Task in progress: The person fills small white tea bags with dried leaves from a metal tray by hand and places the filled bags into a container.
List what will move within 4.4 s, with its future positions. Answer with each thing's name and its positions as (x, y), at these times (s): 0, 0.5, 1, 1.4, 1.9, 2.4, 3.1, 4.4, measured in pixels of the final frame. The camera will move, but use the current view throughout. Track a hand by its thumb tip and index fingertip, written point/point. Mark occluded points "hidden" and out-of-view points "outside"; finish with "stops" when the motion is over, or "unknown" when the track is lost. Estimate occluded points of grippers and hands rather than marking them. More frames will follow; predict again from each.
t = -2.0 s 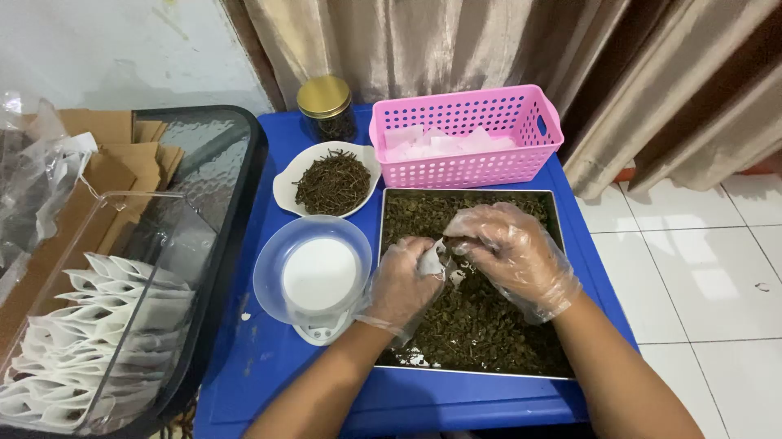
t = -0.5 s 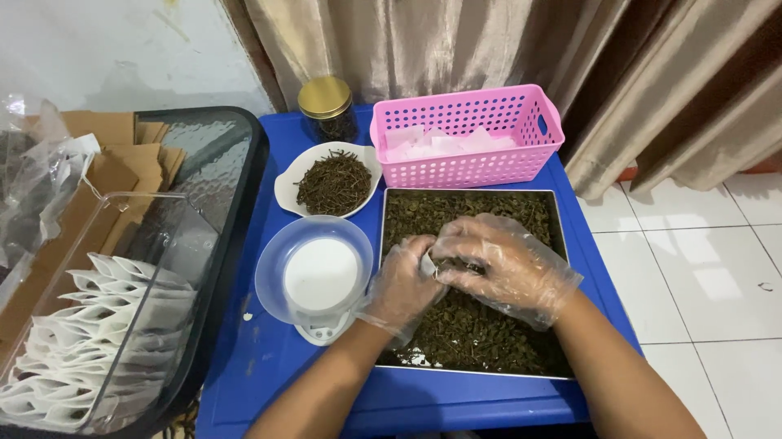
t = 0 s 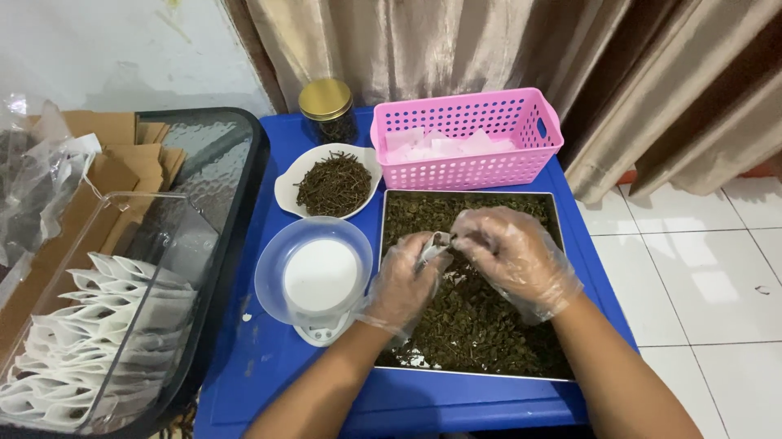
small white tea bag: (434, 249) (438, 252) (448, 247) (446, 255) (440, 249) (442, 256) (456, 258) (306, 274)
left hand: (438, 260)/(440, 242) (449, 265)/(452, 248) (440, 257)/(444, 247) (436, 249)/(445, 255) (452, 262)/(448, 249) (459, 263)/(448, 246) (463, 290)/(461, 258) (498, 350)/(496, 323)
right hand: (459, 239)/(454, 235) (455, 251)/(447, 245) (463, 241)/(452, 230) (458, 251)/(449, 245) (464, 246)/(449, 241) (462, 259)/(453, 255) (458, 243)/(464, 244) (389, 253)/(410, 254)

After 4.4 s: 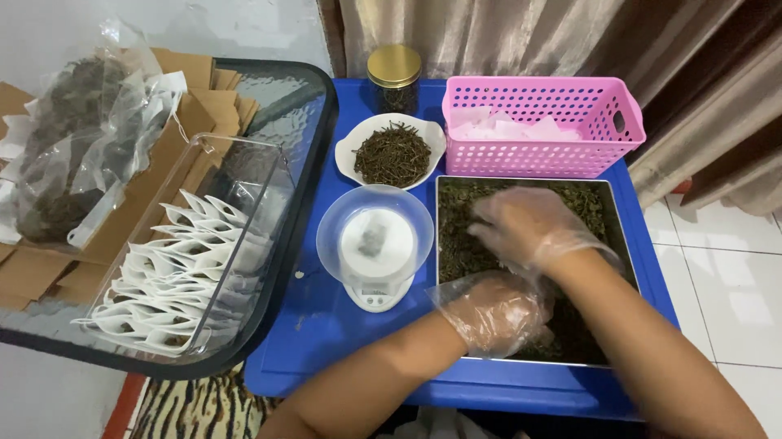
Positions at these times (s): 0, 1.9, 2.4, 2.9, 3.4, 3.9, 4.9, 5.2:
left hand: (547, 337)/(544, 311) (535, 267)/(535, 249) (525, 262)/(505, 292) (548, 295)/(520, 300) (512, 249)/(507, 248) (500, 274)/(502, 284) (174, 365)/(34, 322) (196, 363)/(68, 310)
right hand: (470, 226)/(488, 229) (549, 260)/(542, 231) (556, 246)/(543, 229) (517, 250)/(506, 244) (390, 235)/(406, 227) (375, 225)/(387, 224) (204, 166)/(204, 196) (175, 182)/(209, 193)

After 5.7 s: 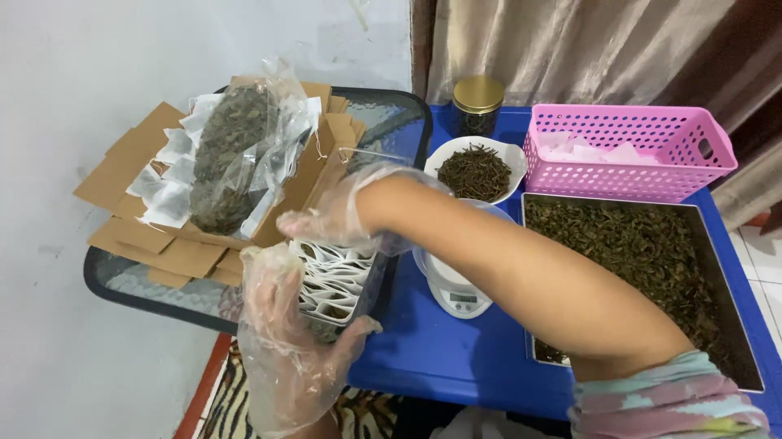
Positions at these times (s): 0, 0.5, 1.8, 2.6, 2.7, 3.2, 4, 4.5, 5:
left hand: (372, 323)/(292, 271) (374, 320)/(314, 258) (374, 342)/(291, 289) (623, 418)/(629, 364) (623, 408)/(615, 372) (675, 353)/(633, 325) (617, 343)/(638, 304) stops
right hand: (301, 236)/(301, 218) (328, 260)/(347, 251) (352, 209)/(353, 181) (671, 376)/(671, 305) (665, 374)/(661, 305) (654, 307)/(624, 267) (577, 137)/(606, 138) (637, 142)/(612, 123) (654, 132)/(637, 116)

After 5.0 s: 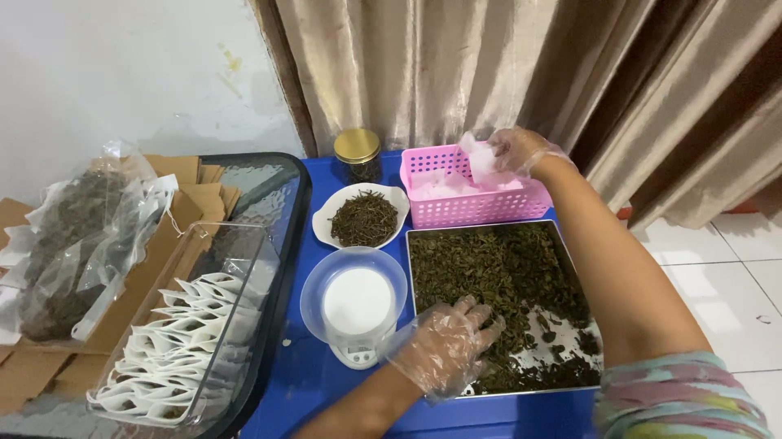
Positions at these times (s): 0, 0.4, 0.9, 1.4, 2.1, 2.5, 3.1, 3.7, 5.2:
small white tea bag: (481, 159) (498, 171) (502, 152) (500, 147) (476, 302) (473, 307) (474, 307) (490, 310) (480, 293)
left hand: (490, 365)/(501, 324) (490, 365)/(502, 324) (488, 363)/(500, 322) (494, 363)/(505, 320) (474, 304)/(473, 294) (487, 315)/(476, 300) (483, 323)/(480, 306) (486, 312)/(481, 324) (484, 299)/(482, 313)
right hand: (500, 164)/(485, 152) (504, 154)/(499, 159) (508, 143)/(520, 146) (522, 143)/(528, 146) (491, 284)/(488, 282) (538, 265)/(530, 259) (509, 288)/(503, 283) (508, 303)/(498, 299) (487, 301)/(489, 298)

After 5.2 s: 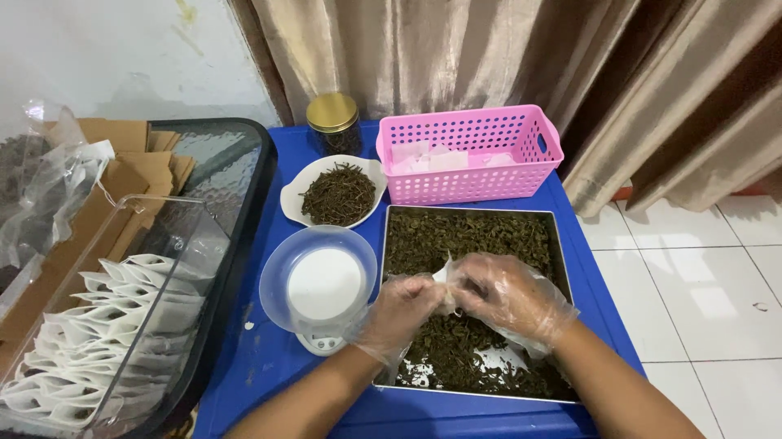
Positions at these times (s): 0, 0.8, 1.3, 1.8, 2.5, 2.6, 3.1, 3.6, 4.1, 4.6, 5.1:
small white tea bag: (444, 280) (441, 284) (447, 289) (446, 287) (449, 295) (450, 298) (444, 306) (420, 276) stops
left hand: (449, 287)/(445, 303) (442, 285)/(442, 291) (448, 294)/(446, 305) (440, 292)/(437, 294) (440, 295)/(440, 316) (442, 296)/(442, 319) (452, 315)/(451, 310) (438, 283)/(434, 278) stops
right hand: (451, 289)/(453, 287) (447, 292)/(449, 282) (459, 284)/(459, 282) (450, 289)/(439, 270) (451, 305)/(427, 263) (447, 299)/(432, 255) (470, 310)/(452, 312) (471, 280)/(450, 260) (456, 301)/(453, 283) (474, 309)/(461, 284) (504, 280)/(499, 275)

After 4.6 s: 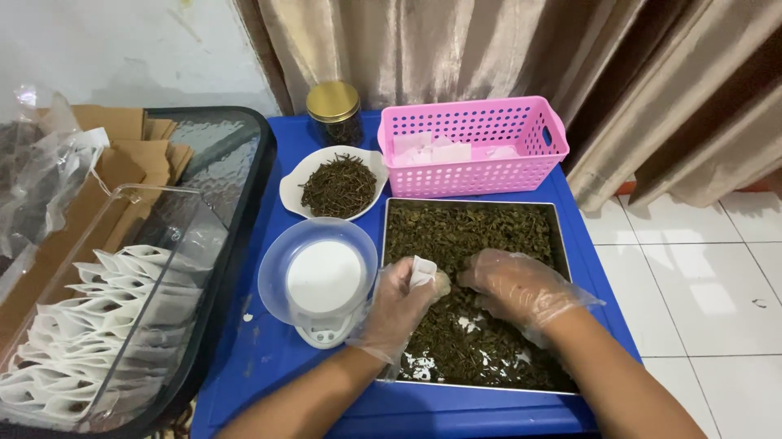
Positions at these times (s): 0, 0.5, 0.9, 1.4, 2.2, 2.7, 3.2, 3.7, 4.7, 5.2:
small white tea bag: (423, 273) (421, 268) (426, 271) (438, 283) (442, 290) (443, 293) (440, 291) (441, 292) (454, 278) (453, 274)
pinch of dried leaves: hidden hidden hidden (477, 270) (477, 278) (472, 288) (464, 292) (457, 288) hidden hidden
left hand: (436, 280)/(436, 273) (436, 282)/(435, 273) (442, 283)/(440, 275) (450, 296)/(449, 281) (447, 305)/(449, 287) (451, 307)/(449, 290) (448, 305)/(448, 289) (450, 305)/(444, 289) (455, 281)/(447, 269) (437, 277)/(432, 269)
right hand: (476, 304)/(464, 279) (507, 275)/(503, 270) (465, 315)/(452, 288) (488, 268)/(467, 257) (487, 285)/(463, 263) (477, 292)/(465, 276) (475, 288)/(466, 283) (477, 287)/(463, 281) (484, 270)/(466, 268) (485, 268)/(476, 260)

